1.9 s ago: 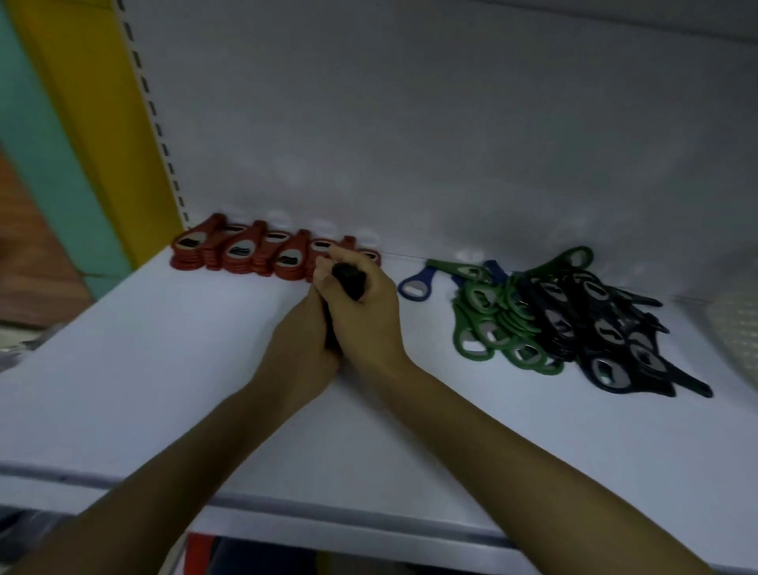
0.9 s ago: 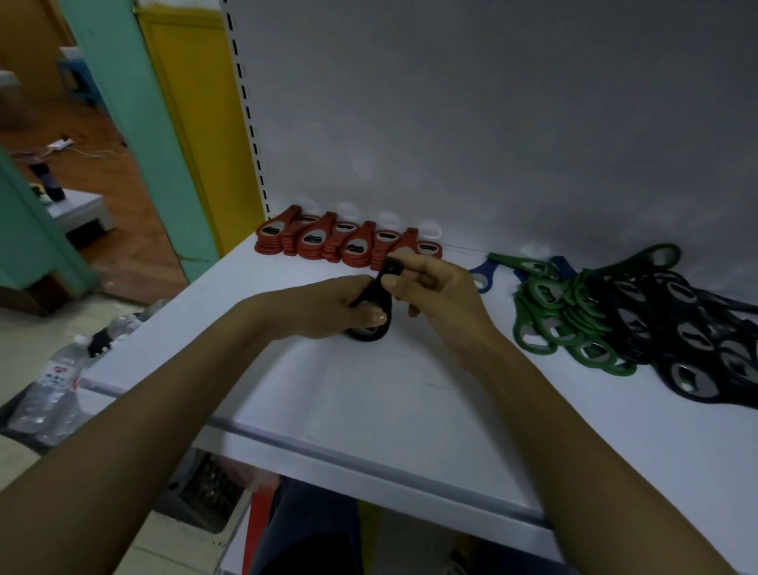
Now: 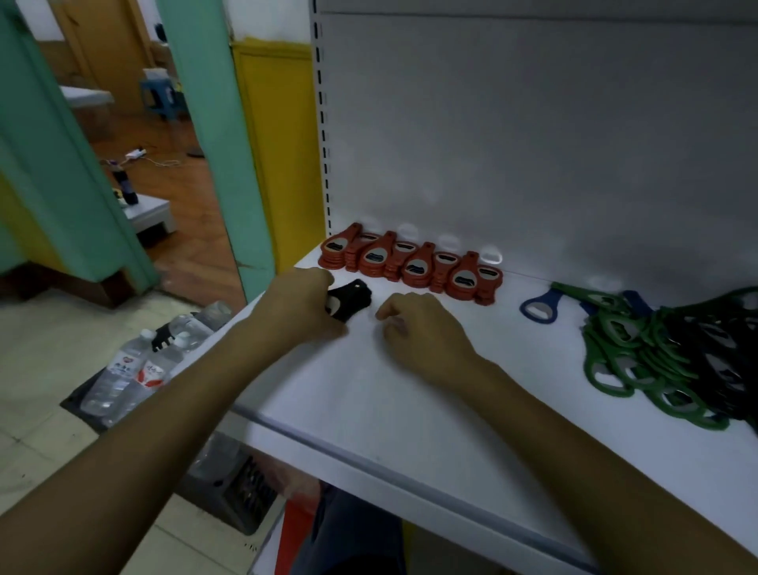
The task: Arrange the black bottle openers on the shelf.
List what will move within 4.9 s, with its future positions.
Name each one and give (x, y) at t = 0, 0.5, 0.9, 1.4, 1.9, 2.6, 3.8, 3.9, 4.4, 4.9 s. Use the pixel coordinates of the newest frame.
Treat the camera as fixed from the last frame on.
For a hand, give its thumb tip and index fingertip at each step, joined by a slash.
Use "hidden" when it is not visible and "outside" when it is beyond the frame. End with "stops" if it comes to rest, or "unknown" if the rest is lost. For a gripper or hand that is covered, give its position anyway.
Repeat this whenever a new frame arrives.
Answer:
stack of black bottle openers: (347, 301) (297, 281) (294, 280) (296, 281) (307, 288) hidden hidden hidden hidden hidden
stack of black bottle openers: hidden hidden hidden hidden hidden hidden (651, 323) (668, 336) (670, 335) (674, 339)
left hand: (347, 323)/(329, 283) (313, 299)/(296, 269) (309, 295)/(290, 264) (321, 300)/(286, 257) (593, 362)/(584, 297) (703, 373)/(694, 358) (661, 314)/(685, 327) (680, 327)/(701, 339) (681, 335)/(702, 325) (685, 345)/(710, 330)
right hand: (390, 320)/(377, 309) (326, 286)/(326, 279) (327, 285)/(323, 278) (336, 279)/(330, 272) (618, 330)/(607, 319) (742, 361)/(729, 357) (729, 380)/(723, 369) (750, 370)/(736, 361) (718, 365)/(704, 362) (728, 386)/(728, 356)

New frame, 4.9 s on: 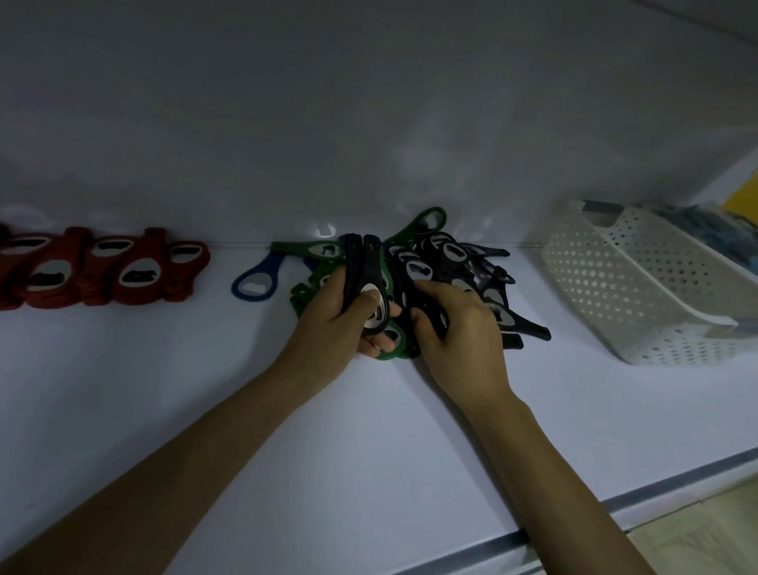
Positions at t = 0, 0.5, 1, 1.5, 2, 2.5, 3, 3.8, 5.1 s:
stack of black bottle openers: (366, 286) (372, 285) (354, 273) (374, 290) (349, 274) (361, 287) (363, 285) (355, 281) (411, 331)
left hand: (376, 287)/(389, 268) (382, 293)/(391, 270) (364, 277)/(370, 269) (395, 297)/(391, 271) (369, 280)/(363, 259) (376, 286)/(375, 269) (383, 296)/(377, 259) (379, 283)/(378, 265) (410, 352)/(400, 308)
right hand: (418, 311)/(415, 282) (413, 304)/(410, 287) (495, 269)/(472, 257) (437, 289)/(434, 279) (442, 284)/(441, 327) (429, 289)/(408, 277) (418, 305)/(420, 285) (505, 278)/(497, 266) (381, 307)/(362, 302)

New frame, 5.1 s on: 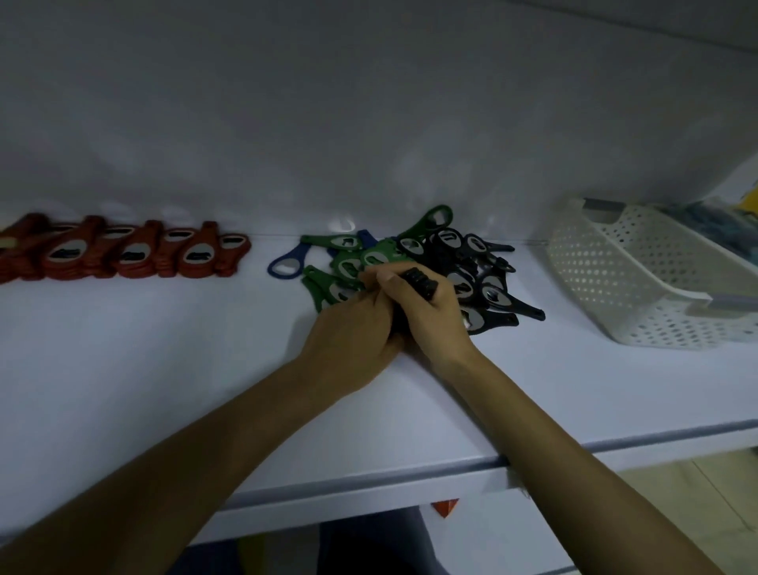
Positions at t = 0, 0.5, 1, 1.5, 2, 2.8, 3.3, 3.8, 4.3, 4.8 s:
stack of black bottle openers: (409, 296) (94, 329) outside outside outside outside outside stops
left hand: (409, 316)/(402, 282) (91, 337)/(85, 310) outside outside outside outside outside outside outside outside
right hand: (384, 276)/(369, 272) (31, 278)/(25, 303) outside outside outside (31, 307)/(13, 323) (27, 312)/(16, 288) (24, 312)/outside (24, 312)/outside (22, 309)/(31, 297)

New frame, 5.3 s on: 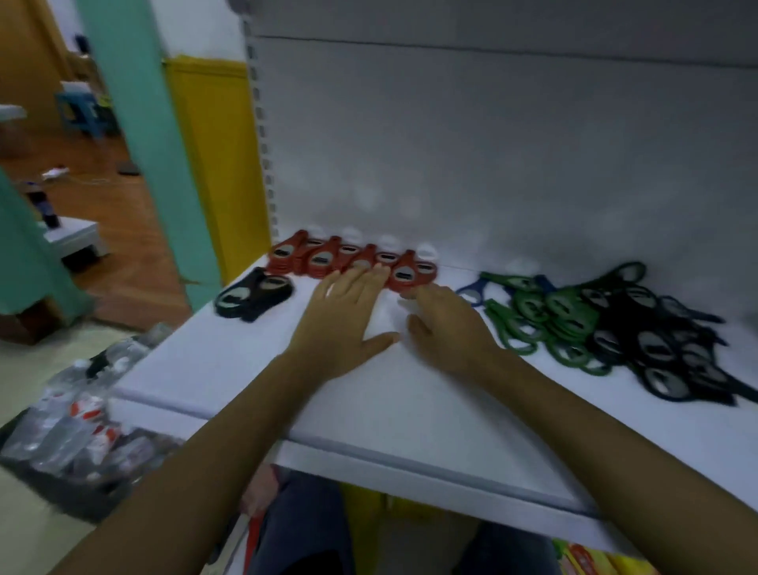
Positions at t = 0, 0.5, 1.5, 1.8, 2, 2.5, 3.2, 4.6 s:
stack of black bottle openers: hidden hidden (625, 305) (655, 325) (652, 323) (629, 320) (610, 306) (607, 311)
left hand: (395, 334)/(379, 273) (645, 360)/(647, 322) (622, 309)/(631, 330) (644, 324)/(662, 336) (642, 325)/(659, 336) (656, 323)/(654, 323) (631, 315)/(617, 314) (625, 327)/(612, 298)
right hand: (412, 317)/(404, 291) (667, 361)/(688, 336) (634, 339)/(624, 326) (723, 372)/(729, 374) (711, 368)/(705, 357) (670, 364)/(645, 318) (640, 369)/(656, 370) (666, 366)/(654, 359)

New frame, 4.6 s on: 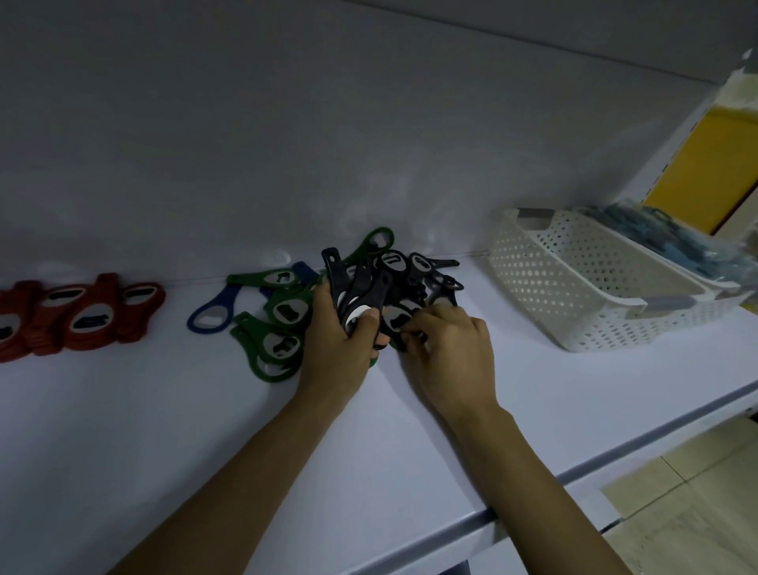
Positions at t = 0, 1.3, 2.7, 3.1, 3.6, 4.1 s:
stack of black bottle openers: (355, 296) (290, 282) (422, 332) (426, 337) (236, 330) outside
left hand: (373, 309)/(357, 280) (302, 287)/(273, 272) (421, 349)/(416, 308) (423, 360)/(421, 308) (248, 357)/(223, 304) outside
right hand: (416, 334)/(407, 330) (370, 346)/(372, 318) (402, 312)/(389, 314) (398, 310)/(384, 309) (198, 274)/(168, 268) outside

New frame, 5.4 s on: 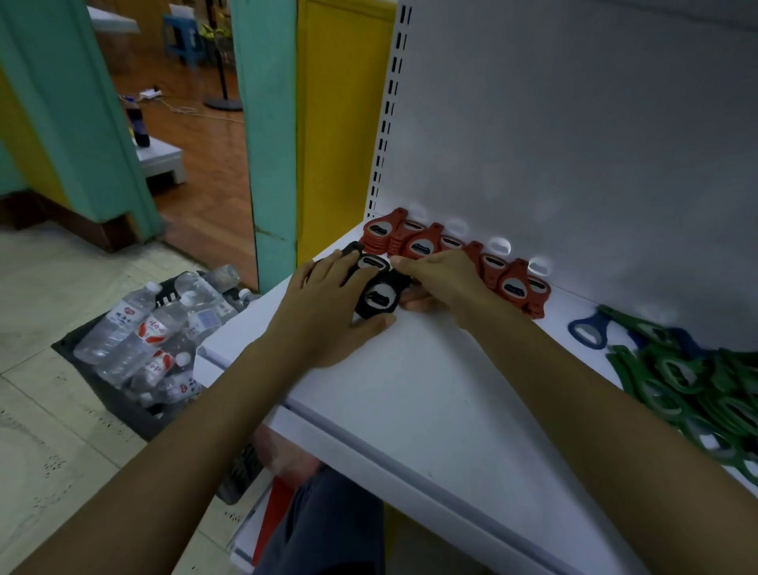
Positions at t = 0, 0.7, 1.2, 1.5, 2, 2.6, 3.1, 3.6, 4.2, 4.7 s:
left hand: (391, 311)/(376, 259) (395, 312)/(380, 258) (616, 400)/(626, 349) outside outside outside outside outside outside outside
right hand: (389, 260)/(396, 276) (403, 280)/(412, 270) (664, 363)/(651, 353) outside outside outside outside outside outside outside

